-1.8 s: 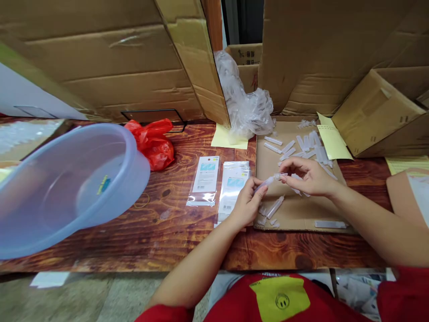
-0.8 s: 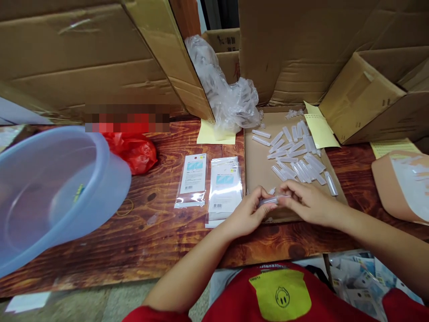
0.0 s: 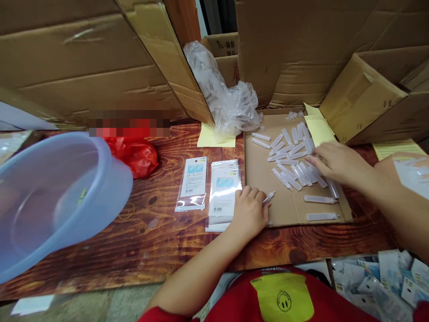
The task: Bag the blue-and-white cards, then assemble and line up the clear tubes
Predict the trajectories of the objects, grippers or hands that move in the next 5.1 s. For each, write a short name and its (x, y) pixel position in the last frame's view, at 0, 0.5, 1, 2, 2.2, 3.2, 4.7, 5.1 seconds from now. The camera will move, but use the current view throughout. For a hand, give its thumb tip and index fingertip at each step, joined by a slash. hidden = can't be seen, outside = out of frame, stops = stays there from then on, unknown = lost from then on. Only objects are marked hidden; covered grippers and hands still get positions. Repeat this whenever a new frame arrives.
clear plastic tube: (267, 199) (258, 186) (261, 190) (273, 202) (272, 206) (316, 205) stops
clear plastic tube: hidden hidden hidden hidden hidden hidden (273, 196) (272, 214)
left hand: (268, 203)/(264, 202) (256, 190)/(258, 187) (262, 193)/(259, 194) (272, 210)/(266, 207) (274, 211)/(267, 209) (257, 212)/(255, 208) (250, 184)/(249, 180) (260, 203)/(261, 201)
right hand: (306, 160)/(311, 161) (273, 118)/(277, 115) (267, 188)/(266, 182) (274, 202)/(282, 206) (274, 199)/(283, 209) (316, 189)/(321, 182) (271, 208)/(273, 201) (278, 230)/(274, 230)

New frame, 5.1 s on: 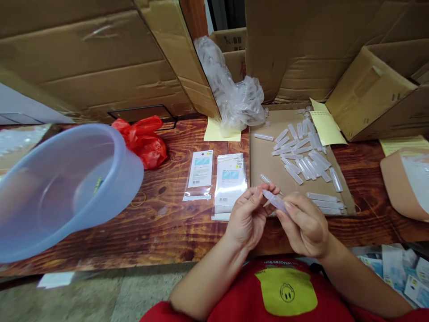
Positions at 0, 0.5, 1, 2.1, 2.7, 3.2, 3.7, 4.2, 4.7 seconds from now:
clear plastic tube: (276, 201) (251, 183) (257, 177) (282, 194) (298, 204) (317, 184) stops
shallow cardboard tray: (297, 161) (297, 161) (297, 161) (297, 161) (297, 161) (297, 161) (289, 165) (289, 167) (296, 172)
crumpled clear plastic bag: (230, 92) (230, 92) (230, 92) (230, 92) (230, 92) (231, 82) (215, 90) (212, 91) (215, 88)
left hand: (266, 188)/(266, 188) (246, 173)/(252, 169) (251, 177)/(250, 182) (275, 197)/(266, 198) (296, 204)/(293, 197) (253, 119)/(251, 121) (241, 127)/(238, 122) (242, 112)/(234, 115) (252, 120)/(247, 116)
right hand: (282, 214)/(279, 208) (256, 177)/(250, 181) (266, 127)/(263, 127) (281, 196)/(282, 195) (311, 195)/(316, 208) (317, 152)/(321, 153) (251, 113)/(254, 110) (260, 118)/(261, 118) (261, 132)/(260, 133)

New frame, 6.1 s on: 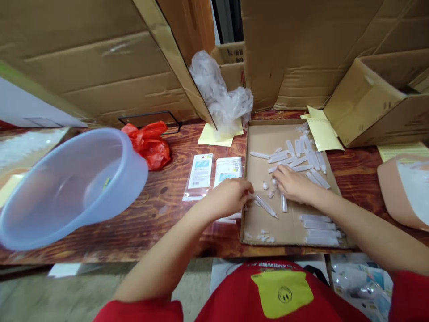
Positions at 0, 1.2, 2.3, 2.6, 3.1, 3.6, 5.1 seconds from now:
clear plastic tube: (265, 206) (280, 237) (314, 234) (323, 228) hidden hidden hidden
clear plastic tube: hidden hidden hidden (290, 199) (287, 195) (288, 228) (252, 215)
left hand: (247, 194)/(253, 195) (282, 247)/(276, 243) (293, 252)/(294, 237) (245, 217)/(248, 220) (256, 211)/(258, 210) (272, 235)/(272, 227) (243, 221)/(240, 222)
right hand: (276, 181)/(273, 180) (292, 236)/(291, 241) (331, 244)/(327, 244) (334, 223)/(334, 211) (288, 199)/(287, 194) (288, 230)/(283, 224) (267, 217)/(264, 214)

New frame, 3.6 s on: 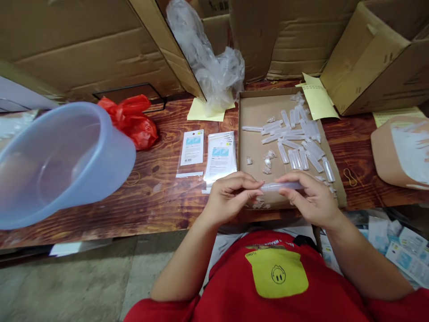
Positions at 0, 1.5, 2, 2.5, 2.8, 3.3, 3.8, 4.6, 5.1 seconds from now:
clear plastic tube: (280, 186) (244, 181) (254, 189) (257, 200) (263, 202) (276, 201) (319, 191) (315, 186) hidden
clear plastic tube: hidden hidden hidden hidden hidden hidden (282, 152) (283, 151) (259, 148)
left hand: (264, 194)/(264, 187) (236, 186)/(234, 189) (245, 193)/(238, 197) (248, 197)/(241, 200) (258, 197)/(249, 200) (276, 205)/(270, 208) (242, 187)/(247, 191) (239, 184)/(241, 187) (244, 178)/(238, 177)
right hand: (280, 189)/(275, 184) (259, 180)/(256, 177) (256, 189)/(260, 191) (262, 198)/(269, 204) (264, 199)/(272, 202) (277, 196)/(284, 210) (331, 193)/(327, 186) (278, 137)/(275, 137) (257, 152)/(253, 148)

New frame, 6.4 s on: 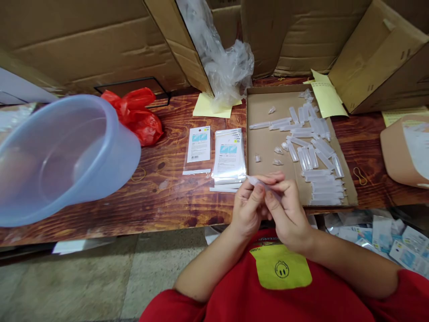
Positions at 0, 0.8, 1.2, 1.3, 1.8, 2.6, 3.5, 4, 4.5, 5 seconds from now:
clear plastic tube: (260, 183) (255, 181) (269, 183) (268, 187) (283, 189) (289, 184) stops
clear plastic tube: hidden hidden hidden hidden (291, 150) (287, 148) (274, 181) (271, 181) (246, 173) (263, 177)
left hand: (257, 179)/(264, 180) (251, 183)/(244, 184) (262, 190)/(251, 191) (265, 192)/(254, 192) (277, 199)/(279, 204) (268, 194)/(271, 197) (258, 171)/(252, 173) (260, 172)/(258, 170) (244, 161)/(250, 162) (259, 178)/(251, 183)
right hand: (268, 193)/(266, 191) (265, 180)/(258, 179) (268, 181)/(277, 189) (271, 183)/(279, 190) (278, 180)/(287, 197) (286, 149)/(285, 144) (275, 187)/(272, 176) (268, 183)/(268, 177) (279, 160)/(273, 161) (271, 175)/(264, 172)

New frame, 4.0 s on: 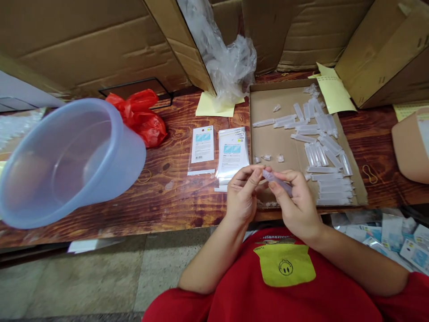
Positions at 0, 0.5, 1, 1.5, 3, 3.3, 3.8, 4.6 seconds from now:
clear plastic tube: (278, 182) (251, 174) (269, 178) (278, 181) (299, 186) (299, 186) hidden hidden
clear plastic tube: hidden hidden hidden hidden (294, 135) (298, 156) (284, 179) (273, 187)
left hand: (266, 173)/(263, 171) (249, 163)/(256, 163) (265, 179)/(257, 184) (268, 188)/(264, 188) (261, 200)/(262, 205) (267, 187)/(273, 187) (268, 171)/(265, 169) (260, 177)/(259, 180)
right hand: (274, 185)/(275, 178) (284, 159)/(278, 160) (277, 176)/(270, 173) (274, 180)/(283, 184) (295, 138)/(294, 134) (301, 160)/(294, 150) (291, 186)/(283, 170) (275, 196)/(270, 182)

